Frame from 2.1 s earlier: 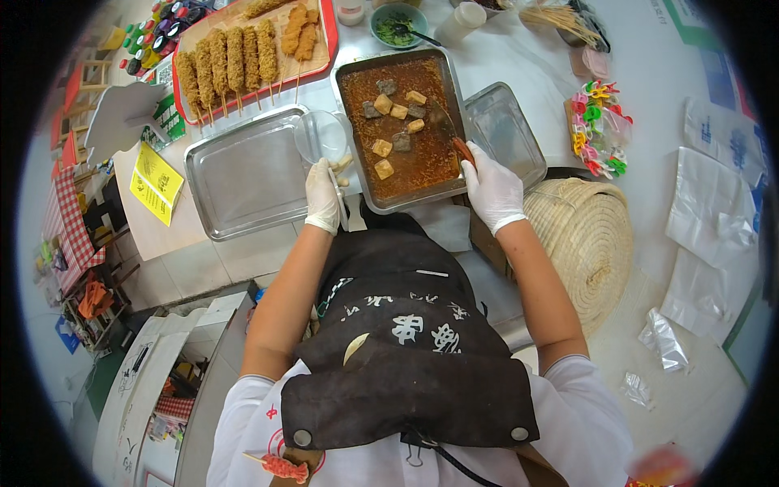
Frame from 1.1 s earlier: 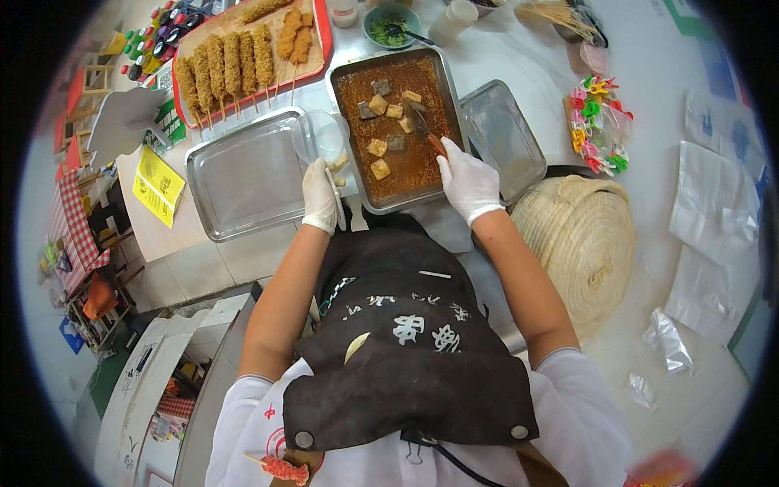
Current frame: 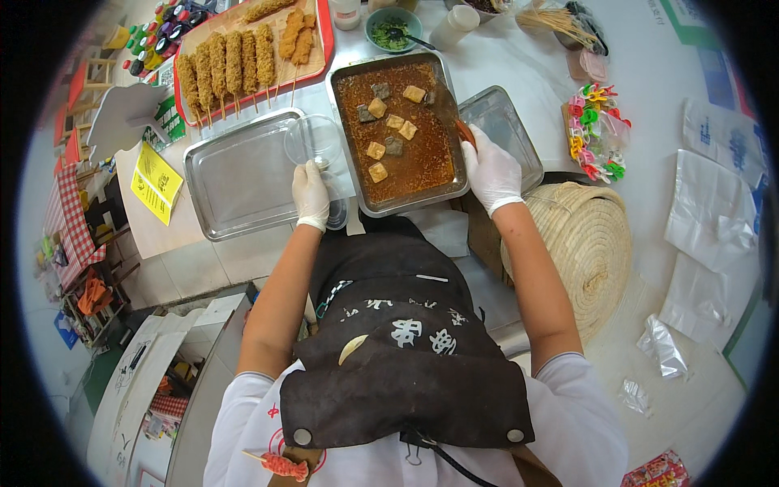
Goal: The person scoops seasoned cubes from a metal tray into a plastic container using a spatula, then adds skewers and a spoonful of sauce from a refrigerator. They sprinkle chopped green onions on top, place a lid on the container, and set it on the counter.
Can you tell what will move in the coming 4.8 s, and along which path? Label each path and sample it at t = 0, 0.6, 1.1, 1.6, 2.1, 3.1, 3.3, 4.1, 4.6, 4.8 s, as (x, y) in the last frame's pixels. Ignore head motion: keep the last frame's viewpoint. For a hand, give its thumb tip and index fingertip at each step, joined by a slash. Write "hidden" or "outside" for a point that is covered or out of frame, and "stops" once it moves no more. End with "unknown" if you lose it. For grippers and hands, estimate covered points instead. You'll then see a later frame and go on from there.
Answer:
metal spatula with wooden handle: (452, 116) (455, 107) (448, 106) (446, 103) (429, 93) (420, 114) (419, 108) (376, 110) (389, 88) (414, 85)
clear round plastic lid: (335, 212) (335, 212) (333, 214) (328, 220) (333, 227) (352, 236) stops
golden tofu cube: (377, 107) (377, 107) (377, 107) (377, 107) (377, 107) (405, 112) stops
dark tofu cube: (435, 97) (435, 103) (434, 108) (428, 117) stops
left hand: (309, 161)/(321, 168) (309, 167)/(320, 174) (306, 167)/(313, 178) (306, 171)/(312, 189) (323, 171)/(333, 180) (354, 192)/(352, 190) stops
right hand: (465, 143)/(471, 128) (469, 140)/(475, 127) (460, 135)/(465, 121) (460, 131)/(465, 119) (448, 119)/(454, 110) (436, 136)/(443, 121) (436, 134)/(442, 122) (399, 135)/(405, 127) (408, 112)/(413, 99) (437, 110)/(444, 101)

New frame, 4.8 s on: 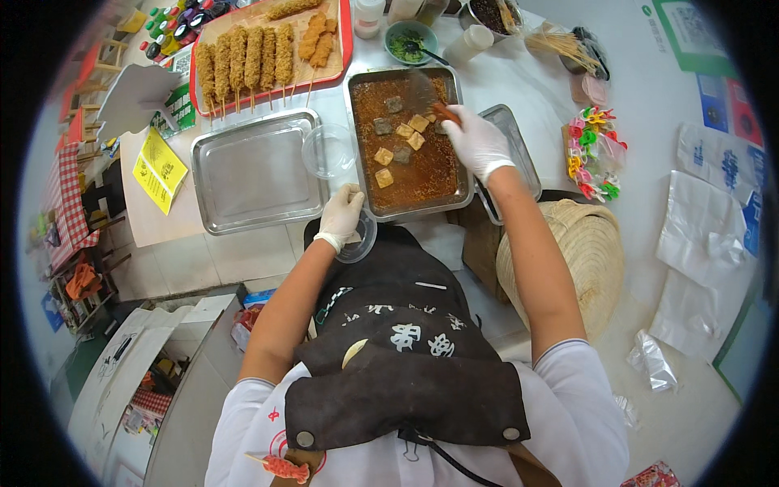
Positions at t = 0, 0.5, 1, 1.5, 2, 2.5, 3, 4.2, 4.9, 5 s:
metal spatula with wooden handle: (427, 97) (462, 115) (439, 115) (391, 192) (404, 164) (399, 162) (398, 185) (452, 172) (445, 151) (427, 144)
golden tofu cube: (385, 178) (385, 178) (385, 178) (385, 178) (385, 178) (385, 178) hidden (429, 179) (440, 174) (440, 174)
right hand: (448, 122)/(454, 115) (480, 117)/(480, 116) (454, 117)/(455, 113) (413, 206)/(415, 192) (432, 184)/(434, 170) (429, 185)/(430, 174) (432, 190)/(431, 182) (477, 188)/(478, 182) (475, 173)/(476, 162) (456, 166)/(458, 153)

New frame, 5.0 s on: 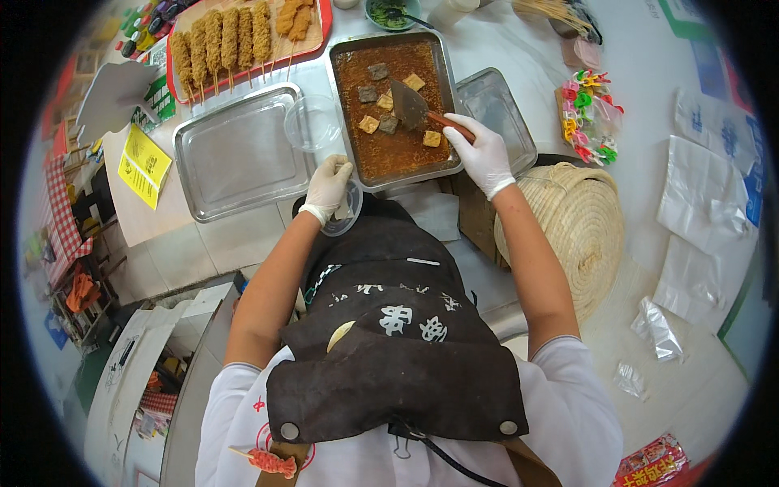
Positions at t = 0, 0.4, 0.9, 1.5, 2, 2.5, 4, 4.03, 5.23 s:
metal spatula with wooden handle: (415, 108) (454, 123) (431, 113) (395, 106) (395, 144) (401, 144) (393, 86) (392, 86) (387, 85)
dark tofu cube: (366, 94) (366, 94) (366, 94) (366, 94) (366, 94) (366, 94) (366, 94) (366, 94) (353, 83)
dark tofu cube: (388, 124) (388, 124) (388, 124) (386, 127) hidden hidden (391, 161) stops
right hand: (447, 129)/(449, 117) (476, 137)/(478, 128) (456, 136)/(458, 124) (421, 124)/(422, 113) (428, 150)/(428, 140) (433, 159)/(435, 149) (417, 99)/(420, 95) (417, 99)/(419, 95) (410, 105)/(414, 98)

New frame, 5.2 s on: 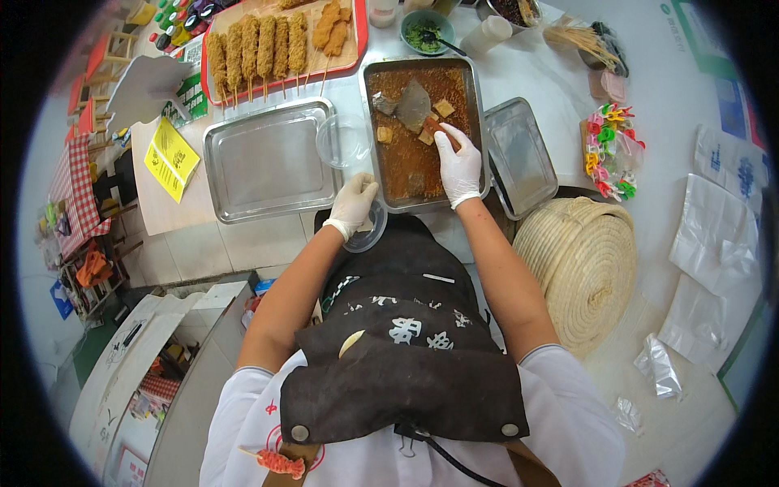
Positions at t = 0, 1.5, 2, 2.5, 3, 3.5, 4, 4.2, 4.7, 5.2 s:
metal spatula with wooden handle: (417, 110) (439, 92) (432, 101) (457, 83) (448, 85) (474, 107) (438, 92) (433, 92) (456, 117) (415, 108)
golden tofu cube: (444, 108) hidden (448, 104) (447, 106) (447, 106) (447, 106) (417, 101) (417, 100) (417, 100) (400, 108)
golden tofu cube: (428, 117) (428, 117) (428, 117) (428, 117) (428, 117) (428, 117) (428, 117) (428, 117) (428, 117) (417, 97)
dark tofu cube: (385, 105) (382, 85) stops
right hand: (439, 132)/(443, 124) (454, 125)/(459, 111) (454, 137)/(457, 118) (465, 111)/(471, 94) (473, 108)/(476, 98) (490, 133)/(491, 126) (460, 119)/(463, 109) (452, 121)/(456, 110) (476, 137)/(478, 131) (434, 133)/(436, 122)

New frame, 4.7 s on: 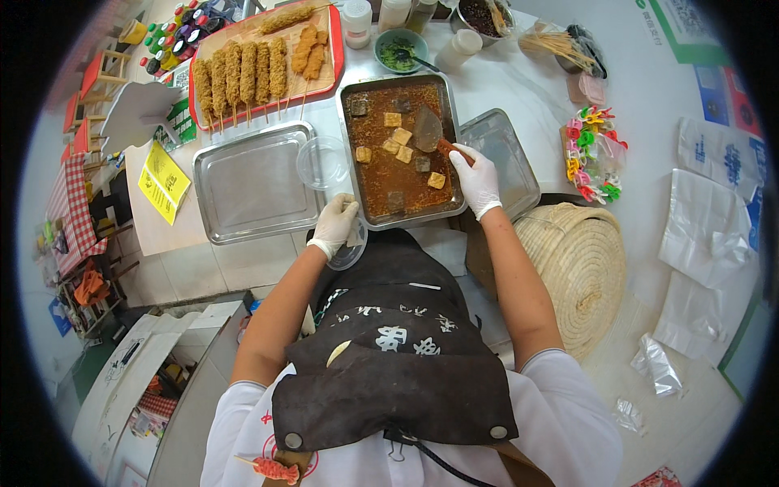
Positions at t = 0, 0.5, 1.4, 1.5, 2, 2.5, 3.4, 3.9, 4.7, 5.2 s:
metal spatula with wooden handle: (432, 133) (390, 127) (392, 156) (387, 159) (434, 147) (424, 146) (405, 150) (404, 165) (444, 124) (444, 125)
golden tofu cube: (392, 119) (376, 128) stops
golden tofu cube: (402, 135) (393, 117) stops
golden tofu cube: (391, 145) (391, 145) (370, 167) (369, 168) (377, 163) (387, 157) stops
right hand: (452, 152)/(455, 146) (409, 150)/(412, 140) (422, 171)/(423, 161) (415, 178)/(417, 166) (457, 172)/(460, 162) (449, 169)/(449, 164) (429, 181)/(432, 168) (421, 184)/(426, 172) (481, 115)/(477, 130) (507, 109)/(508, 112)

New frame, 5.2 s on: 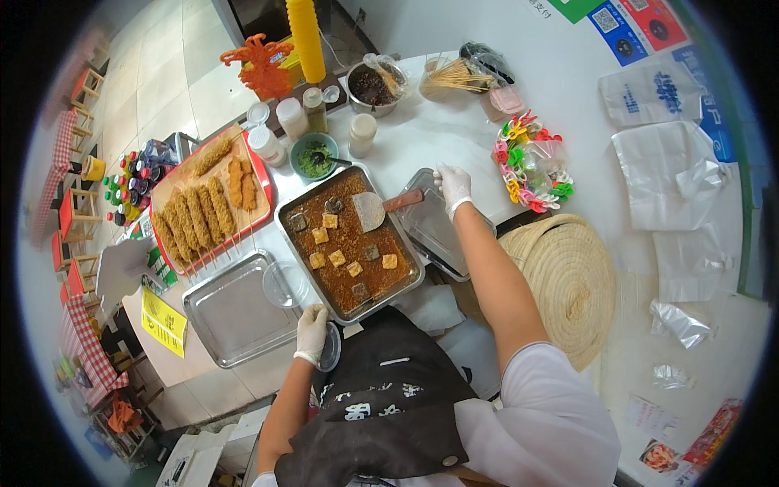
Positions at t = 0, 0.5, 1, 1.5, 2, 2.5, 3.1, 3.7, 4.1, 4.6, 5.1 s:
clear round plastic lid: (327, 347) (306, 338) (307, 338) (303, 345) (306, 348) (306, 346) (304, 337) (305, 350) (326, 370) (342, 374) (324, 361)
small wooden skewers: hidden hidden hidden hidden hidden hidden (477, 76) (481, 96) (382, 247) (350, 314) (344, 288)
left hand: (323, 309)/(326, 311) (294, 304)/(303, 309) (291, 304)/(299, 307) (289, 306)/(296, 313) (291, 310)/(299, 316) (294, 309)/(302, 315) (291, 301)/(298, 307) (289, 310)/(303, 320) (321, 323)/(314, 308) (346, 324)/(345, 322) (299, 310)/(306, 312)
right hand: (432, 163)/(436, 163) (443, 86)/(447, 94) (456, 87)/(460, 91) (444, 86)/(449, 87) (442, 88)/(448, 87) (455, 86)/(458, 87) (464, 77)/(473, 81) (489, 96)/(488, 101) (417, 224)/(419, 219) (349, 307)/(349, 305) (356, 266)/(356, 265)

